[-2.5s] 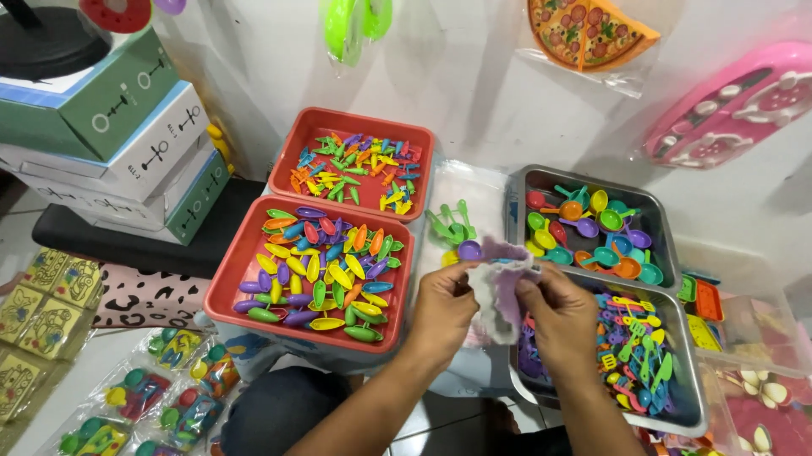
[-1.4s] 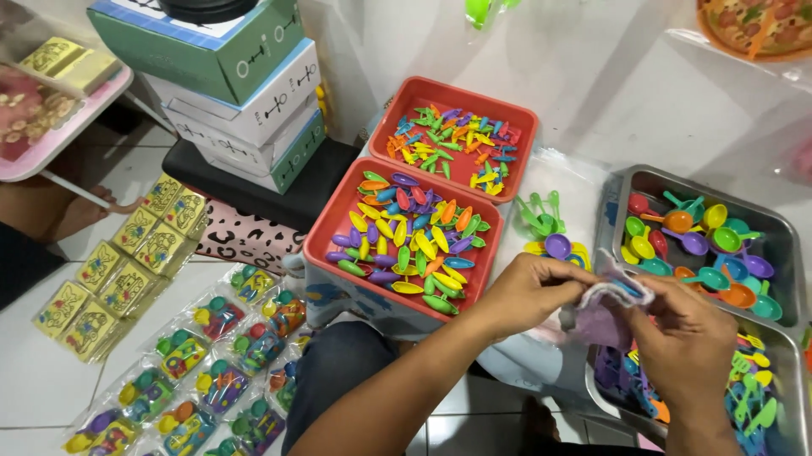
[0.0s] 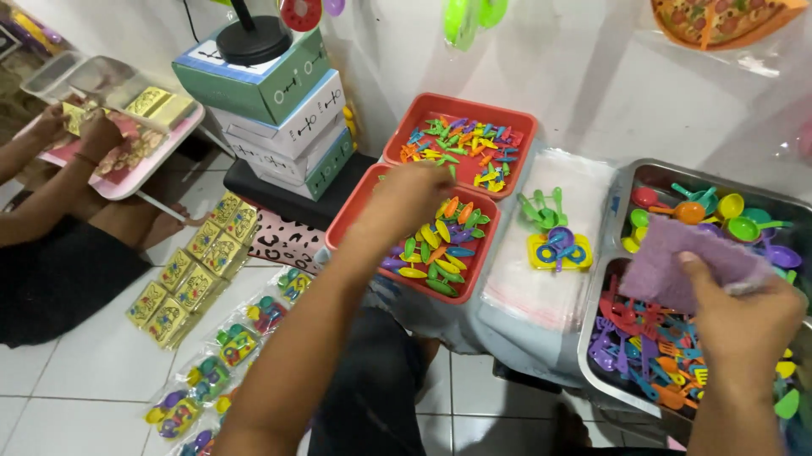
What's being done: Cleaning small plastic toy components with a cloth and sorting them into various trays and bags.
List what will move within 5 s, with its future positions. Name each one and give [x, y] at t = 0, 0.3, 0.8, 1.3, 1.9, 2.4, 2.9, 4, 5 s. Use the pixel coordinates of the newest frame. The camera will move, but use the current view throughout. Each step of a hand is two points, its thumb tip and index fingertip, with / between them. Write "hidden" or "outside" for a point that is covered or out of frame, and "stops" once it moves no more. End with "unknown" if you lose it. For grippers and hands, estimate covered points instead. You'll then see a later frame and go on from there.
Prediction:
purple and white cloth: [685, 263] [638, 273] [656, 274] [625, 295] [610, 297] [612, 288] [612, 292] [616, 286] [613, 283]
yellow toy vegetable pieces: hidden hidden [456, 204] [587, 261] [602, 274] [602, 271] [585, 265] [621, 252] [619, 244]
left hand: [452, 194]/[453, 186] [428, 251]/[441, 226] [467, 216]/[457, 211] [601, 270]/[602, 250] [589, 281]/[602, 265] [592, 283]/[601, 269] [575, 282]/[595, 258] [584, 294]/[610, 288] [594, 268]/[599, 267]
right hand: [692, 261]/[710, 249] [646, 273]/[659, 259] [663, 269]/[666, 264] [636, 282]/[616, 253] [632, 264]/[611, 283] [622, 266]/[607, 279] [623, 276]/[617, 272] [608, 269]/[619, 270] [620, 267]/[615, 267]

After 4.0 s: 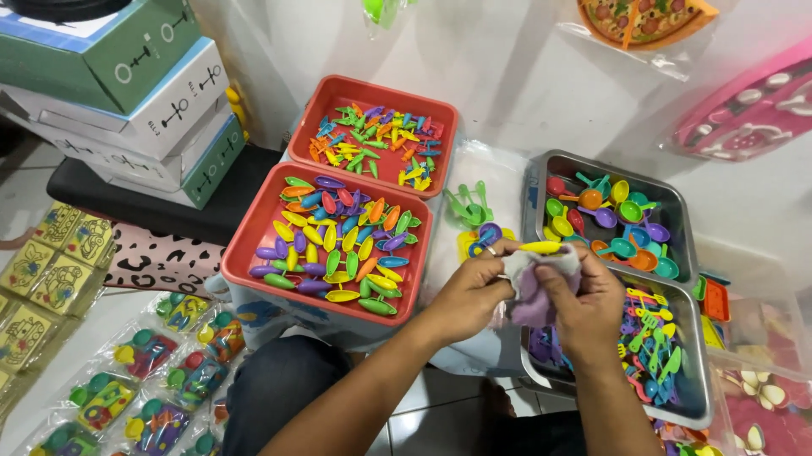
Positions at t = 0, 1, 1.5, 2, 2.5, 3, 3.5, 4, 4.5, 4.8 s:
purple and white cloth: [540, 284] [537, 280] [534, 280] [557, 267] [618, 254] [630, 272] [519, 181] [517, 178] [526, 175] [533, 159]
yellow toy vegetable pieces: [539, 247] [538, 239] [523, 241] [511, 235] [494, 224] [476, 217] stops
left hand: [511, 294]/[535, 286] [519, 268]/[523, 265] [527, 270]/[509, 259] [508, 242]/[508, 241] [486, 234]/[483, 213] [473, 231]/[476, 203] [453, 261]/[452, 248] [450, 259]/[448, 242] [449, 264]/[451, 247] [442, 258]/[455, 243]
right hand: [534, 270]/[543, 269] [544, 265]/[538, 265] [545, 261]/[540, 256] [581, 247]/[573, 247] [664, 244]/[644, 231] [634, 256]/[658, 226] [532, 195]/[567, 152] [479, 247]/[482, 222] [551, 172]/[565, 168] [550, 186]/[574, 160]

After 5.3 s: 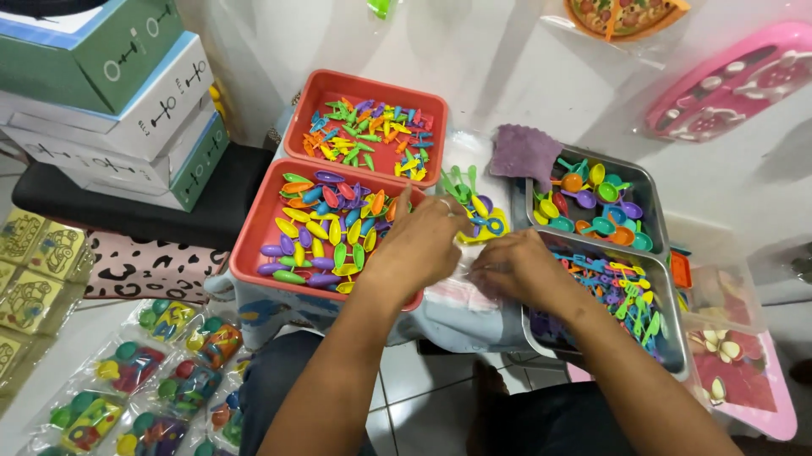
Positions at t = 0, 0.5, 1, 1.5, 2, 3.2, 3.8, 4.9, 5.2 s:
yellow toy stove with blue burners: [483, 227] [492, 230] [488, 218] [503, 208] [503, 208] [482, 210] [530, 194] [589, 258] [591, 245]
clear plastic bag: [467, 247] [474, 252] [511, 261] [492, 267] [474, 244] [462, 215] [454, 234] [484, 259] [487, 266]
left hand: [451, 252]/[467, 235] [452, 238]/[462, 242] [482, 249]/[494, 243] [467, 231]/[483, 223] [470, 188]/[487, 171] [447, 178]/[453, 171] [442, 185]/[451, 181] [501, 220]/[506, 219] [516, 234]/[520, 232]
right hand: [480, 278]/[477, 274] [491, 249]/[489, 221] [477, 238]/[485, 213] [505, 292]/[446, 249] [492, 261]/[497, 248] [498, 235]/[503, 184] [553, 220]/[547, 162] [595, 264]/[617, 228] [599, 252]/[609, 206]

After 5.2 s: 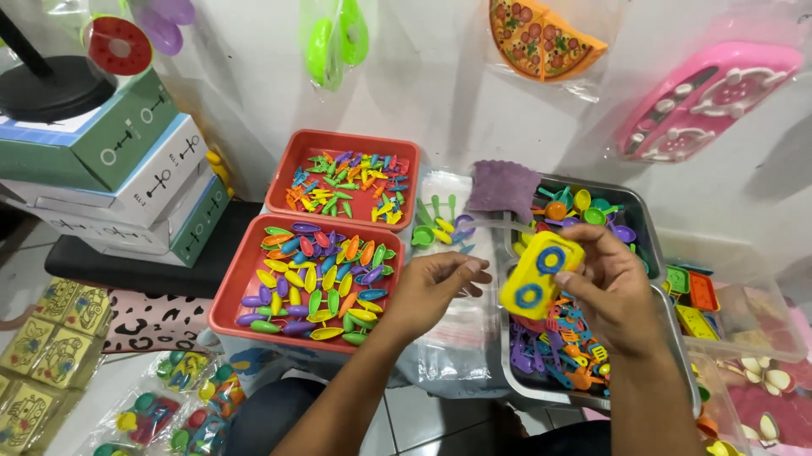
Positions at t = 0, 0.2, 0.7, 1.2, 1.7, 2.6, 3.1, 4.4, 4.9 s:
yellow toy stove with blue burners: [542, 275] [551, 263] [565, 230] [551, 240] [523, 253] [525, 253] [512, 259] [497, 283] [492, 287]
clear plastic bag: [457, 301] [456, 302] [461, 305] [468, 312] [472, 324] [484, 317] [480, 312] [481, 303] [488, 300]
left hand: [476, 268]/[486, 266] [476, 267]/[487, 267] [482, 283]/[489, 277] [495, 298]/[500, 287] [494, 305]/[501, 290] [495, 300]/[503, 280] [498, 292]/[506, 281] [495, 291]/[492, 291] [492, 296]/[493, 285]
right hand: [560, 280]/[563, 233] [568, 273]/[589, 209] [574, 269]/[599, 203] [559, 271]/[580, 226] [541, 275]/[550, 227] [540, 258]/[542, 231] [530, 267]/[530, 235] [498, 294]/[515, 251] [521, 286]/[561, 209]

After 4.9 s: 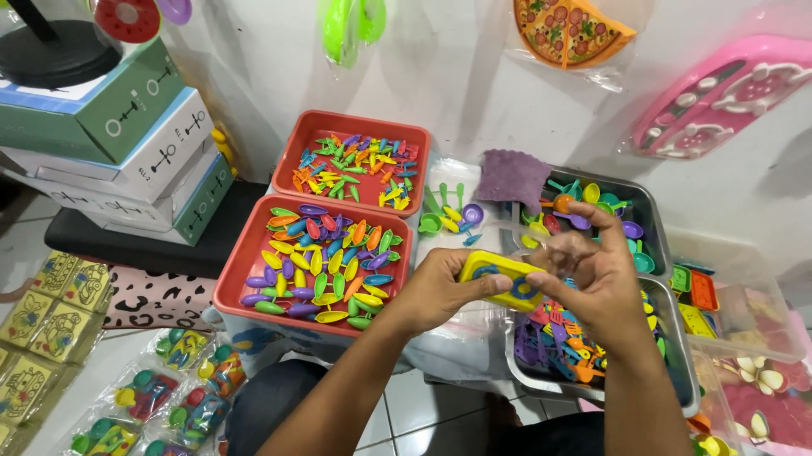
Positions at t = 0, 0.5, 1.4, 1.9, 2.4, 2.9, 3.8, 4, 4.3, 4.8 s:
yellow toy stove with blue burners: [504, 280] [551, 278] [503, 279] [502, 275] [482, 290] [460, 305] [440, 337] [438, 334] [438, 332] [444, 341]
clear plastic bag: [497, 294] [530, 285] [512, 263] [510, 266] [494, 264] [488, 245] [445, 264] [443, 261] [444, 258] [449, 265]
green toy utensil set: [443, 198] [443, 198] [443, 198] [443, 198] [443, 198] [443, 198] [443, 198] [446, 195] [451, 192] [495, 150]
left hand: [502, 290]/[502, 279] [481, 349]/[514, 311] [494, 291]/[500, 272] [500, 269]/[512, 260] [497, 267]/[508, 258] [476, 242]/[494, 232] [432, 218]/[439, 209] [431, 220]/[440, 212] [430, 218]/[440, 210] [440, 226]/[452, 215]
right hand: [532, 281]/[576, 203] [597, 270]/[647, 207] [541, 277]/[543, 253] [517, 298]/[518, 258] [499, 329]/[494, 260] [470, 326]/[467, 294] [468, 203]/[464, 192] [456, 189]/[460, 177] [461, 187]/[464, 187] [500, 152]/[514, 133]

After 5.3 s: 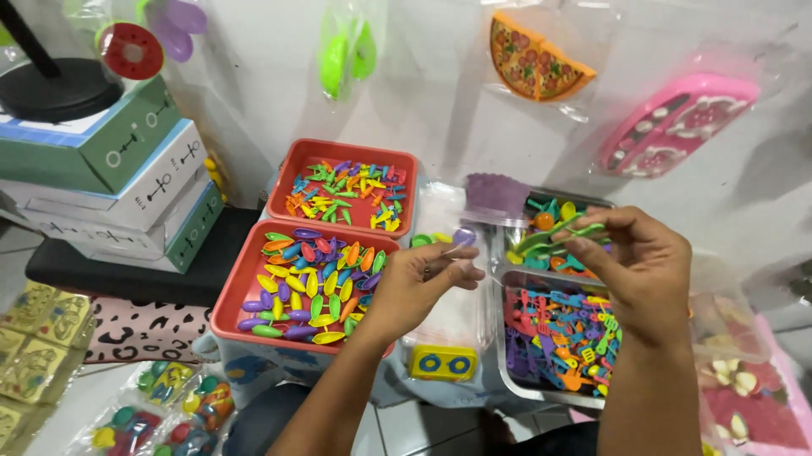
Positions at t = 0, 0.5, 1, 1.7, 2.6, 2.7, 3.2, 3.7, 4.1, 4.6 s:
yellow toy stove with blue burners: [443, 362] [462, 363] [460, 368] [454, 372] [477, 340] [475, 344] [484, 335] [486, 321] [488, 321] [484, 313]
clear plastic bag: [452, 301] [480, 312] [478, 310] [480, 302] [497, 284] [500, 283] [513, 268] [531, 239] [537, 226] [526, 219]
green toy utensil set: [556, 237] [563, 229] [544, 253] [513, 270] [513, 272] [512, 288] [526, 266] [516, 270] [508, 273] [498, 270]
left hand: [464, 272]/[474, 257] [498, 310]/[506, 292] [491, 306]/[499, 284] [485, 294]/[496, 281] [494, 325]/[488, 322] [489, 324]/[467, 333] [486, 334]/[499, 317] [484, 339]/[495, 314] [481, 349]/[485, 326] [478, 338]/[483, 311]
right hand: [574, 249]/[587, 229] [561, 243]/[581, 208] [545, 268]/[550, 233] [515, 269]/[514, 246] [532, 264]/[532, 230] [532, 274]/[524, 222] [535, 263]/[531, 242] [509, 272]/[504, 260] [523, 274]/[517, 248] [526, 268]/[520, 248]

